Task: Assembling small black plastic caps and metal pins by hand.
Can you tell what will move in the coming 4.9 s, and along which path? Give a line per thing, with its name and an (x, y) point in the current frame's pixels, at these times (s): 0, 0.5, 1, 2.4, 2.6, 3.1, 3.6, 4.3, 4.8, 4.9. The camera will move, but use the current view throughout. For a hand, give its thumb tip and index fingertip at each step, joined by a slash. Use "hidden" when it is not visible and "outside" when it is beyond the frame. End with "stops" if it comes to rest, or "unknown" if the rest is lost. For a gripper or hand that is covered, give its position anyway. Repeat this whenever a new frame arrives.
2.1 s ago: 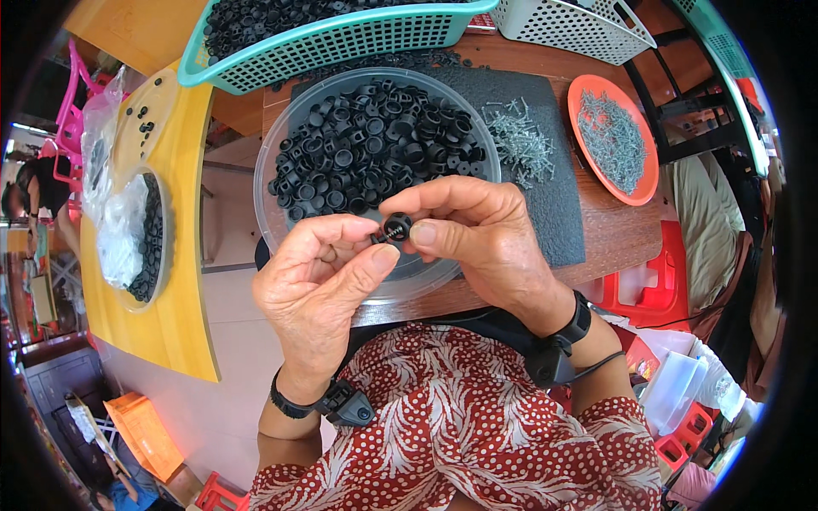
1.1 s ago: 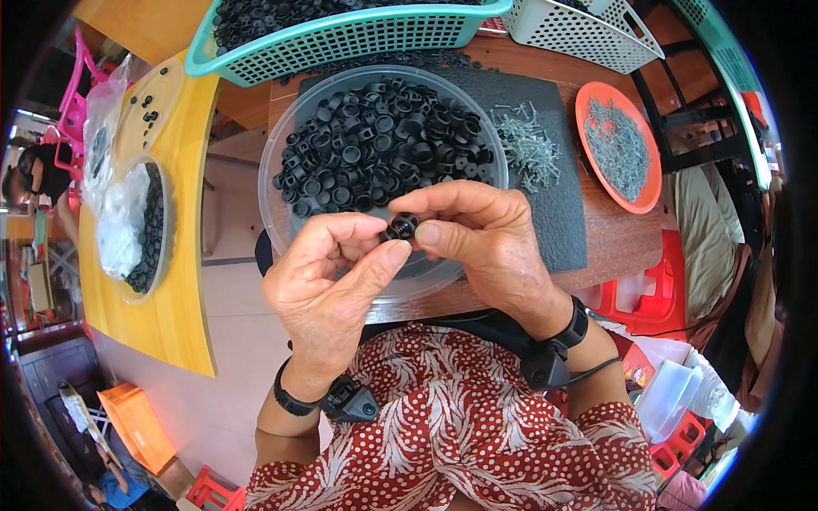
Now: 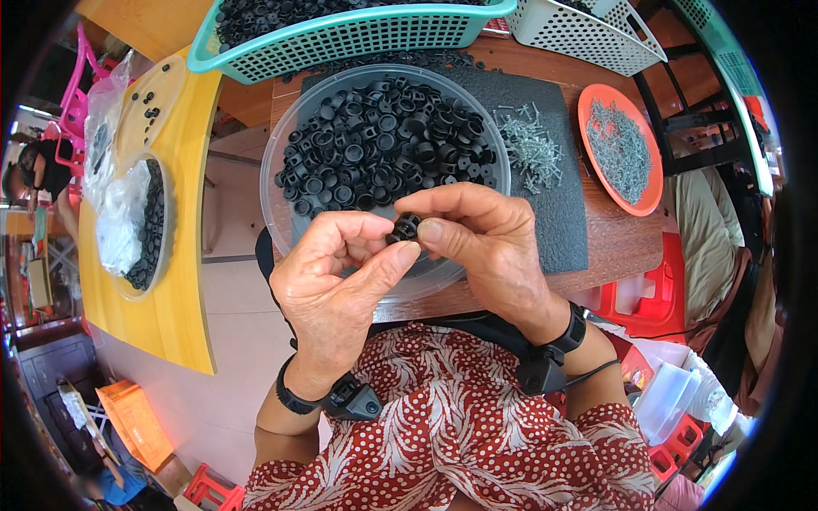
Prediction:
black plastic cap with metal pin: (405, 227) (404, 227) (405, 229) (404, 235) (404, 235) (406, 237) (410, 238) (406, 239) (414, 240) (406, 246)
left hand: (408, 247)/(386, 225) (406, 246)/(384, 224) (415, 248)/(386, 218) (414, 256)/(396, 217) (415, 253)/(397, 215) (418, 256)/(402, 218) (422, 254)/(401, 223) (421, 258)/(402, 225) (431, 261)/(396, 240) (426, 258)/(394, 242)
right hand: (421, 230)/(407, 206) (421, 226)/(412, 206) (421, 230)/(415, 212) (422, 236)/(414, 222) (419, 237)/(414, 221) (419, 237)/(417, 225) (423, 239)/(422, 230) (420, 242)/(418, 230) (426, 243)/(424, 233) (421, 252)/(419, 235)

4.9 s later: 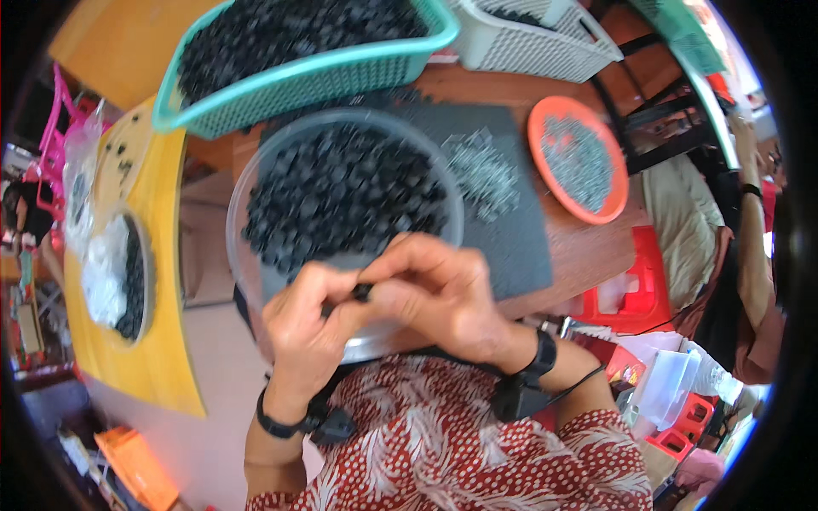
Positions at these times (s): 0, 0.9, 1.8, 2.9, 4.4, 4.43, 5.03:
small black plastic cap base: hidden (380, 264) hidden (364, 279) hidden hidden hidden
thin metal pin: hidden hidden hidden (476, 232) (466, 255) (466, 255) (470, 247)
left hand: (383, 300)/(351, 288) (378, 278)/(376, 250) (368, 278)/(364, 267) (368, 283)/(360, 270) (451, 262)/(451, 264) (451, 261)/(451, 264) (455, 257)/(455, 256)
right hand: (375, 296)/(372, 281) (556, 34)/(560, 25) (515, 223)/(515, 215) (496, 234)/(501, 234) (478, 266)/(474, 243) (477, 266)/(474, 243) (483, 242)/(485, 225)

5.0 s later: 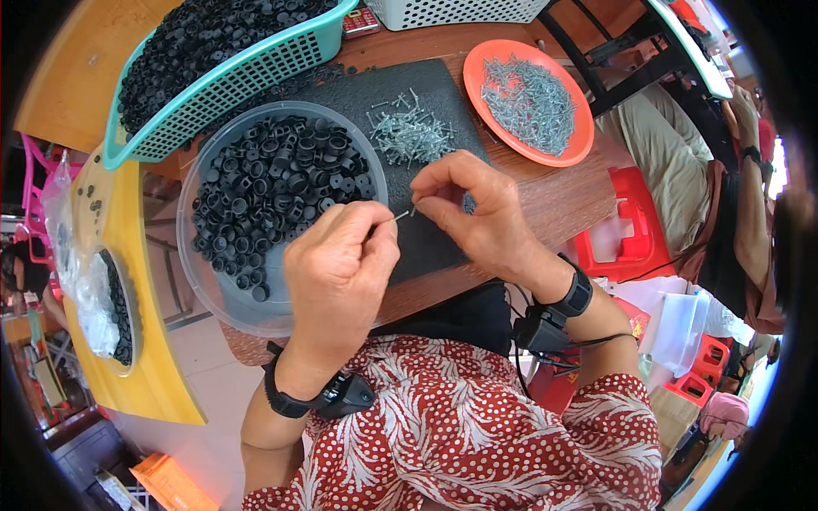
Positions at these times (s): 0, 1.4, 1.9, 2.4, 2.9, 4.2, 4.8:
thin metal pin: (401, 215) (398, 245) (396, 250) (393, 255) (380, 265) hidden (364, 262)
left hand: (386, 228)/(385, 227) (389, 254)/(387, 250) (385, 275)/(386, 270) (376, 265)/(377, 263) (368, 267)/(369, 269) (377, 305)/(375, 298) (302, 269)/(322, 254)
right hand: (424, 207)/(422, 188) (418, 246)/(418, 232) (435, 289)/(435, 270) (425, 272)/(421, 254) (398, 266)/(395, 253) (411, 303)/(402, 294) (381, 263)/(382, 249)

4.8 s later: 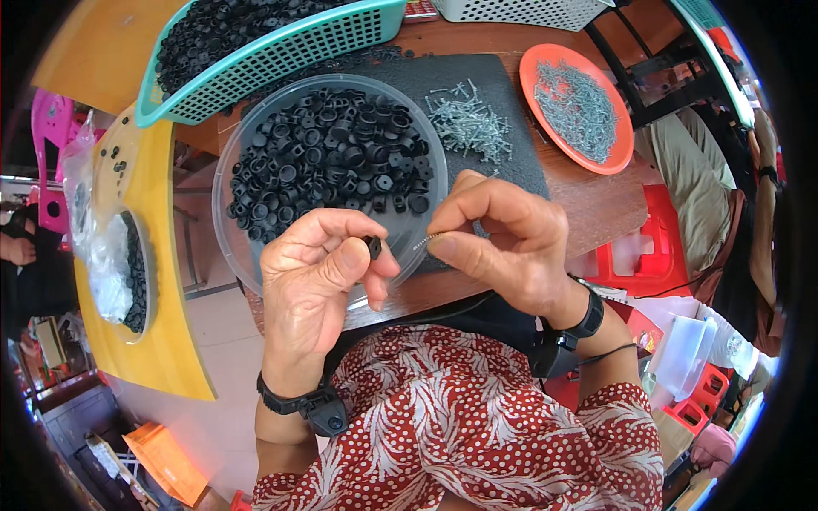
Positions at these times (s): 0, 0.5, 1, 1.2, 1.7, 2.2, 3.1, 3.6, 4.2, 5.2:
small black plastic cap base: (372, 247) (362, 244) (366, 249) (366, 249) (367, 244) (367, 244) (325, 247) (308, 241) (308, 226) (309, 234)
thin metal pin: (423, 241) (380, 243) (376, 250) (376, 251) hidden hidden (339, 241) (322, 232) (322, 216) (320, 227)
left hand: (363, 242)/(377, 230) (335, 240)/(361, 226) (351, 249)/(359, 228) (362, 254)/(363, 232) (369, 258)/(362, 227) (369, 258)/(358, 225) (333, 254)/(319, 231) (311, 247)/(301, 226) (307, 231)/(298, 208) (297, 243)/(304, 217)
right hand: (440, 245)/(443, 230) (404, 247)/(406, 234) (401, 251)/(395, 244) (398, 253)/(395, 247) (396, 252)/(402, 245) (391, 240)/(389, 239) (435, 191)/(431, 175) (366, 197)/(368, 184) (362, 243)/(357, 228) (356, 245)/(345, 208)

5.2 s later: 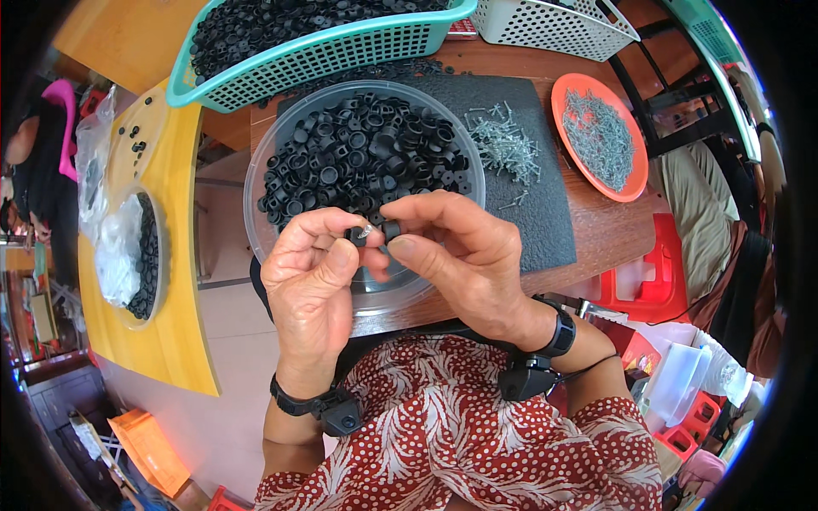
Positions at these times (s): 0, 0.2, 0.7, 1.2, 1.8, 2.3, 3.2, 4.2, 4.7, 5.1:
small black plastic cap base: (357, 236) (359, 239) (364, 242) (376, 242) (372, 244) stops
thin metal pin: (368, 230) (372, 232) (380, 237) (391, 237) (387, 238) (383, 238) hidden hidden hidden hidden
left hand: (346, 243)/(350, 219) (346, 248)/(352, 221) (365, 249)/(358, 224) (377, 254)/(368, 227) (376, 251)/(363, 226) (378, 252)/(360, 228) (376, 252)/(358, 232) (380, 253)/(360, 233) stops
right hand: (400, 251)/(393, 214) (412, 245)/(401, 208) (416, 236)/(397, 206) (410, 243)/(397, 209) (412, 237)/(397, 208) (406, 232)/(391, 206) (400, 240)/(385, 211) stops

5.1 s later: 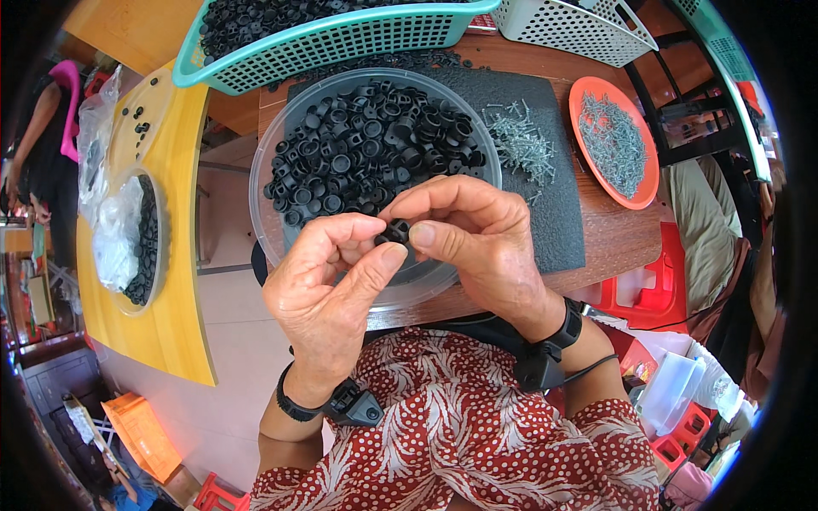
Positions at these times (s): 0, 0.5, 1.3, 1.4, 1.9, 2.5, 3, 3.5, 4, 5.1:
small black plastic cap base: (382, 238) (383, 238) (371, 241) (371, 243) (369, 240) (365, 238) (365, 237) (364, 237) (360, 232) (358, 234)
round black plastic cap: (397, 231) (400, 225) (384, 234) (384, 235) (382, 229) (378, 227) stops
left hand: (395, 249)/(376, 224) (399, 246)/(377, 220) (385, 254)/(363, 219) (388, 257)/(365, 222) (384, 252)/(355, 225) (373, 250)/(348, 224) (372, 249)/(350, 224) (369, 247)/(352, 225) (362, 236)/(350, 221) (360, 239)/(347, 224)
right hand: (413, 234)/(402, 208) (418, 220)/(401, 200) (402, 230)/(388, 208) (403, 232)/(390, 209) (401, 231)/(387, 205) (399, 231)/(384, 204) (399, 234)/(384, 210) (398, 225)/(381, 204) stops

